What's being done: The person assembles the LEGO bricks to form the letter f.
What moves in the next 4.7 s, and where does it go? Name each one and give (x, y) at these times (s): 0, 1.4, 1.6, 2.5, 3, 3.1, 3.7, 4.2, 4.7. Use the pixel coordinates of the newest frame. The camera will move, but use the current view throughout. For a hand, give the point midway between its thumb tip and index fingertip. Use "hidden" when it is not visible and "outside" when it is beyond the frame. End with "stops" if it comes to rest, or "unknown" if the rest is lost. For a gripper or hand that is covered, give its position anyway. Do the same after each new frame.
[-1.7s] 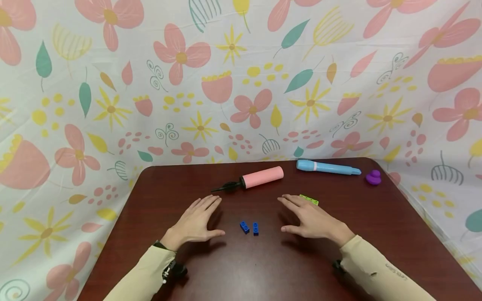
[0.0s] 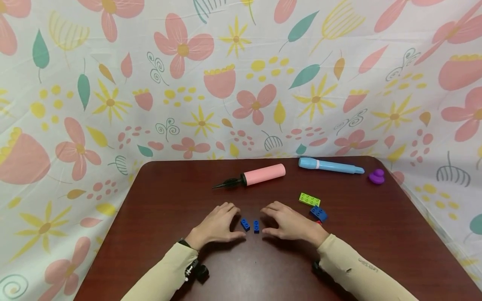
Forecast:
right hand: (270, 222) (263, 225) (263, 225) (262, 225) (264, 223) (264, 223) (261, 222) stops

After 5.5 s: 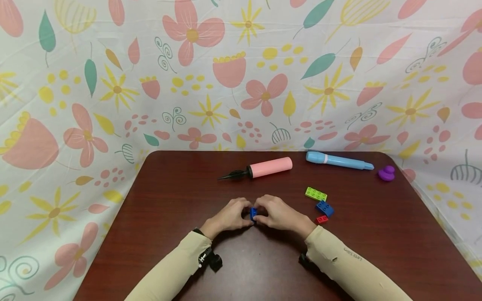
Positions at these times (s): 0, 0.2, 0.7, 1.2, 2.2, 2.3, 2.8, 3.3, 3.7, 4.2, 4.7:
right hand: (262, 215) (262, 215) (262, 215) (261, 215) (261, 216) (261, 216) (262, 216) (262, 216) (261, 215) (267, 208) (273, 205)

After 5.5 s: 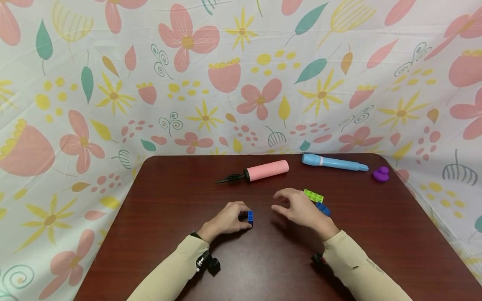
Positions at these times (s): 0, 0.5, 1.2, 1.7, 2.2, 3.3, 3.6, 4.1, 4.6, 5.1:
right hand: (280, 203) (289, 203) (297, 204) (306, 206) (313, 208) (325, 207) (325, 202) (323, 197) (319, 194) (318, 195)

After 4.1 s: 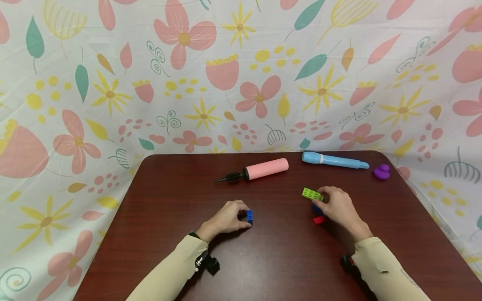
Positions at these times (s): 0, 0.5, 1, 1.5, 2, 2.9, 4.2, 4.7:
lime green LEGO brick: (313, 195) (313, 194) (312, 194) (309, 193) (299, 196) (284, 200) (258, 210) (255, 211)
right hand: (323, 196) (319, 193) (319, 194) (317, 193) (306, 195) (290, 199) (266, 210) (262, 212)

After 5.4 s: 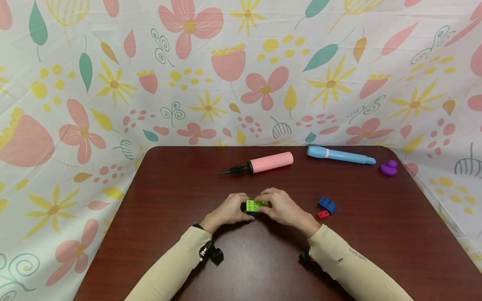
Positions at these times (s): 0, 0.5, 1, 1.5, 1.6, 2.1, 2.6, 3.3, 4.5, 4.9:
right hand: (263, 206) (262, 207) (262, 208) (262, 209) (262, 209) (263, 209) (266, 206) (279, 204) (306, 204) (313, 204)

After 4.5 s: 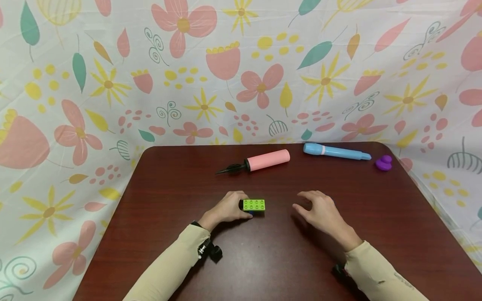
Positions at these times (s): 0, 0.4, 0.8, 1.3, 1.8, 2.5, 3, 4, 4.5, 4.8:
small red LEGO brick: (321, 210) (321, 210) (321, 210) (321, 210) (321, 210) (321, 210) (321, 210) (318, 207) (311, 203) (305, 203)
right hand: (303, 200) (310, 200) (317, 201) (323, 204) (327, 207) (328, 209) (327, 212) (324, 210) (316, 206) (310, 206)

